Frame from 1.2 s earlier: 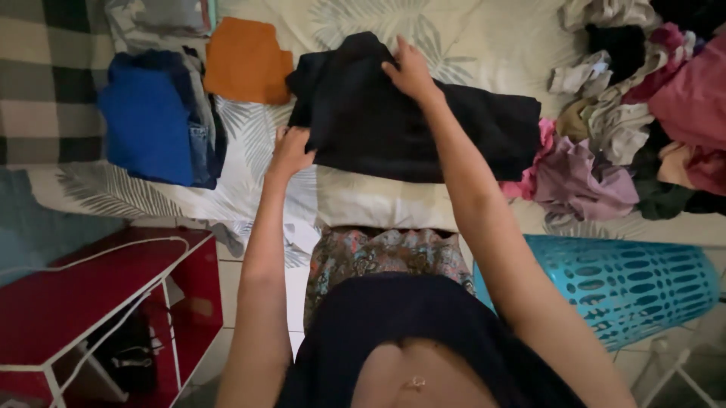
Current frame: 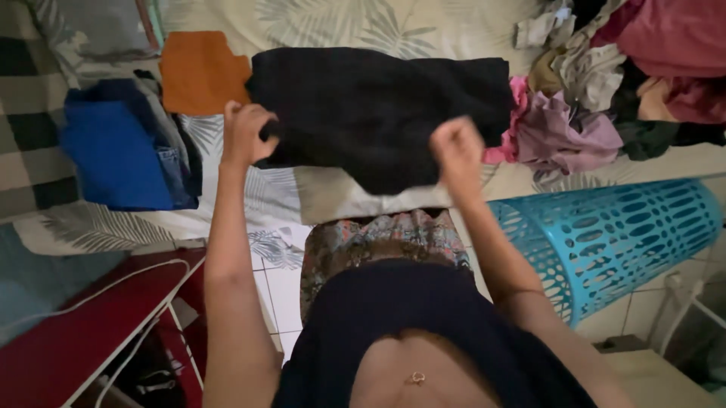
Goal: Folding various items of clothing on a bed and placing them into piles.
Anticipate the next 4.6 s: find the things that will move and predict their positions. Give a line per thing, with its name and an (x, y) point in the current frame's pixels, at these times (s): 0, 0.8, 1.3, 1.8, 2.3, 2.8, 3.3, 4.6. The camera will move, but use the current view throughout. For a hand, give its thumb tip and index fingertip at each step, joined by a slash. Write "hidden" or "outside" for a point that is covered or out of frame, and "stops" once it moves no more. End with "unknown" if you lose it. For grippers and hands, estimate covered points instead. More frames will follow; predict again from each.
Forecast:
black shorts: (374, 111) (373, 106) (359, 112) (364, 105) (364, 105) (350, 98) (323, 96) (394, 109)
left hand: (276, 135)/(274, 123) (286, 65)/(283, 58) (244, 48)/(241, 50) (245, 40)/(246, 30) (412, 107)/(406, 69) (433, 118)/(437, 76) (360, 81)/(386, 79) (453, 121)/(443, 88)
right hand: (439, 134)/(440, 141) (478, 79)/(489, 64) (465, 59)/(474, 54) (486, 66)/(490, 59) (471, 157)/(456, 146) (491, 97)/(471, 79) (418, 88)/(413, 67) (458, 129)/(469, 115)

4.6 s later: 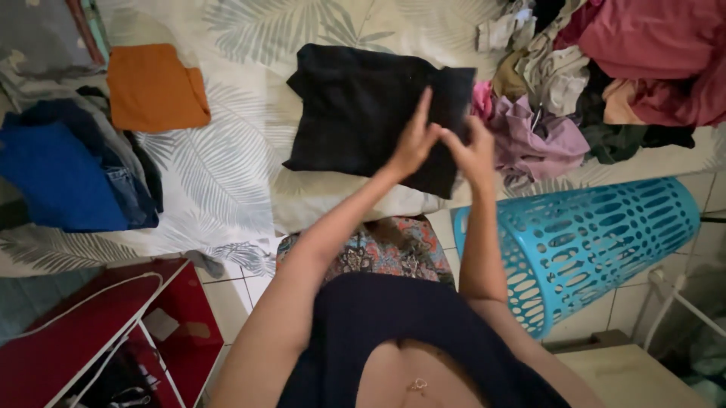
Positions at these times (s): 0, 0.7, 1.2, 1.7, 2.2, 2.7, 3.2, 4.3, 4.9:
black shorts: (374, 113) (357, 113) (354, 116) (355, 107) (344, 108) (347, 113) (374, 89) outside outside
left hand: (435, 126)/(424, 91) (307, 107)/(311, 100) (351, 132)/(339, 109) (352, 124)/(341, 98) (297, 113)/(320, 111) (329, 128)/(322, 115) (339, 110)/(336, 84) (311, 45)/(320, 56) (310, 46)/(317, 61)
right hand: (441, 133)/(452, 119) (331, 127)/(329, 103) (374, 129)/(387, 106) (348, 135)/(359, 100) (351, 125)/(345, 106) (395, 119)/(412, 102) (460, 117)/(415, 104) outside outside

